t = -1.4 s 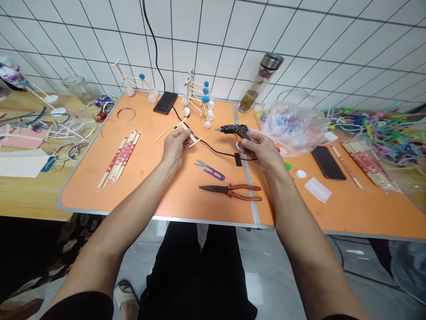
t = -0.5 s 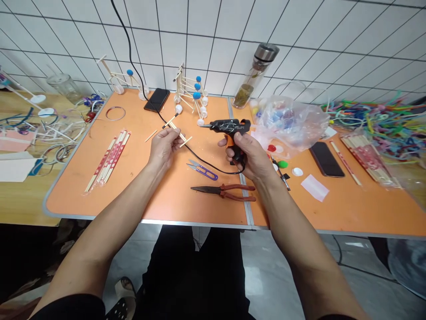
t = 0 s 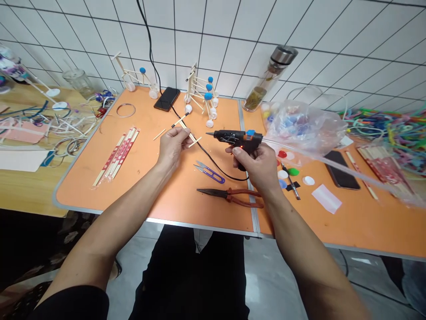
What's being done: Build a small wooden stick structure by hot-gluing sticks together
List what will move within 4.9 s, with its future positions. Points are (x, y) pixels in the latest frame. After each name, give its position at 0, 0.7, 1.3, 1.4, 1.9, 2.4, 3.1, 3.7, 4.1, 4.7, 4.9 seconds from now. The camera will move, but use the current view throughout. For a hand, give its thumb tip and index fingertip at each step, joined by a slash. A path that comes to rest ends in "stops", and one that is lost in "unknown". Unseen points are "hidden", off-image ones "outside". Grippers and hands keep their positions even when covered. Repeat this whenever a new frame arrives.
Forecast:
black hot glue gun: (238, 139) (225, 149) stops
right hand: (231, 147)/(230, 151) (218, 155)/(220, 153) (218, 155)/(219, 154) (218, 155)/(219, 154) (218, 155)/(220, 157) (218, 155)/(220, 155) (219, 155)/(220, 158) (219, 155)/(222, 159) stops

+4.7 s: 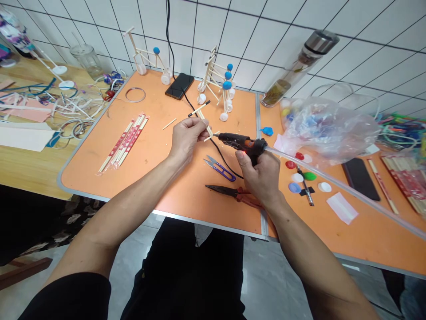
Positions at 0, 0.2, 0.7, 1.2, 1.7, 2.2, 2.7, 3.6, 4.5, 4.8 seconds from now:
black hot glue gun: (242, 143) (243, 143) (248, 141) (242, 144) (241, 144) (239, 145) (243, 143) (262, 129) (254, 135) (255, 134)
H-shaped wooden stick assembly: (205, 123) (205, 123) (204, 121) (204, 122) (202, 122) (203, 122) (203, 122) (215, 127) (232, 131) (230, 134)
left hand: (209, 119)/(207, 126) (211, 118)/(207, 126) (210, 118)/(205, 126) (210, 118)/(204, 126) (207, 117)/(203, 125) (208, 117)/(203, 126) (210, 116)/(204, 127) (223, 123)/(215, 130) (247, 141)/(235, 140) (244, 143)/(232, 142)
right hand: (236, 149)/(239, 155) (236, 149)/(240, 155) (241, 147)/(240, 152) (236, 150)/(237, 157) (235, 151)/(234, 151) (233, 152)/(234, 151) (237, 150)/(236, 151) (247, 140)/(256, 135) (240, 143)/(243, 134) (240, 143)/(243, 133)

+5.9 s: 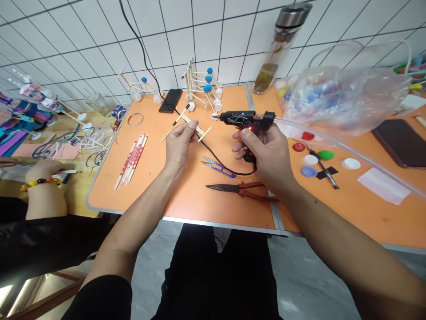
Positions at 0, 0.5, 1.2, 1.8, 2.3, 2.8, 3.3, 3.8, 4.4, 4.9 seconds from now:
black hot glue gun: (245, 120) (232, 134) (233, 135) (232, 135) (232, 135) (231, 137) (229, 138) (230, 138) (233, 136) (235, 134)
right hand: (239, 127)/(242, 126) (225, 140)/(228, 147) (228, 142)/(231, 147) (228, 142)/(232, 150) (227, 142)/(232, 148) (227, 143)/(231, 149) (224, 144)/(229, 155) (224, 145)/(228, 152) (228, 143)/(232, 151) (229, 142)/(232, 149)

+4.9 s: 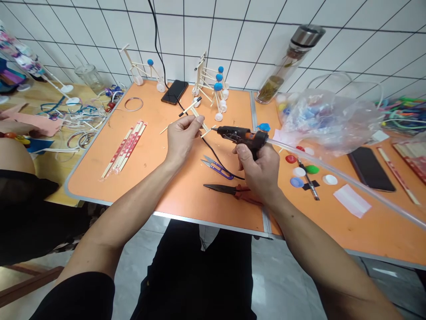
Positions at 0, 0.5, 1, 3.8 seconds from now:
H-shaped wooden stick assembly: (200, 118) (200, 119) (200, 119) (194, 127)
left hand: (209, 110)/(201, 126) (210, 111)/(201, 126) (209, 110)/(201, 126) (199, 125)/(195, 133)

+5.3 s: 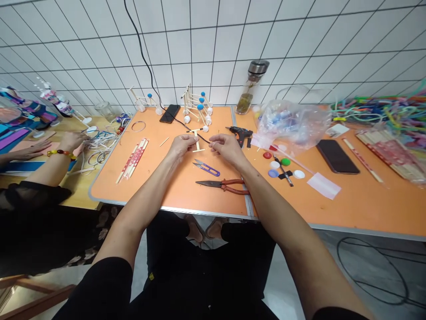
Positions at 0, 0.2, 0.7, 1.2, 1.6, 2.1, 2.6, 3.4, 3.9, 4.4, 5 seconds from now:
H-shaped wooden stick assembly: (197, 140) (196, 141) (200, 141) (200, 141) (198, 143) (197, 136) (185, 134) (179, 153) stops
left hand: (203, 136)/(197, 140) (204, 138)/(197, 142) (205, 139)/(201, 142) (201, 133)/(197, 137) (198, 133)/(193, 138) (190, 130)/(188, 133) (182, 124)/(176, 128) (181, 146)/(178, 146) unknown
right hand: (210, 144)/(209, 141) (209, 144)/(208, 142) (200, 145)/(202, 149) (201, 150)/(205, 154) (206, 140)/(206, 145) (202, 142)/(205, 143) (205, 146)/(207, 143) (209, 150)/(206, 148) (210, 150)/(208, 151) stops

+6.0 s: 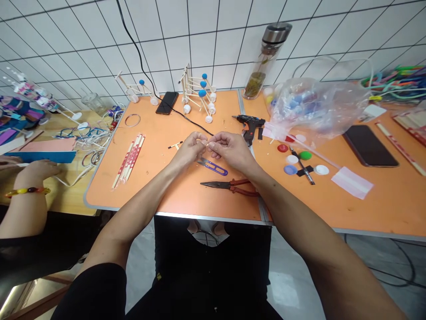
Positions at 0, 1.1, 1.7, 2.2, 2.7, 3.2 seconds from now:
short wooden stick: (207, 145) (223, 145) (219, 143) (215, 141) (163, 121) (153, 133)
left hand: (212, 139)/(205, 142) (232, 154)/(221, 159) (222, 151)/(217, 154) (213, 145)/(208, 152) (161, 129)/(161, 130) (148, 139)/(149, 137)
right hand: (204, 145)/(209, 146) (217, 134)/(226, 139) (215, 130)/(222, 142) (215, 130)/(224, 142) (215, 159)/(218, 162) (213, 163)/(218, 166)

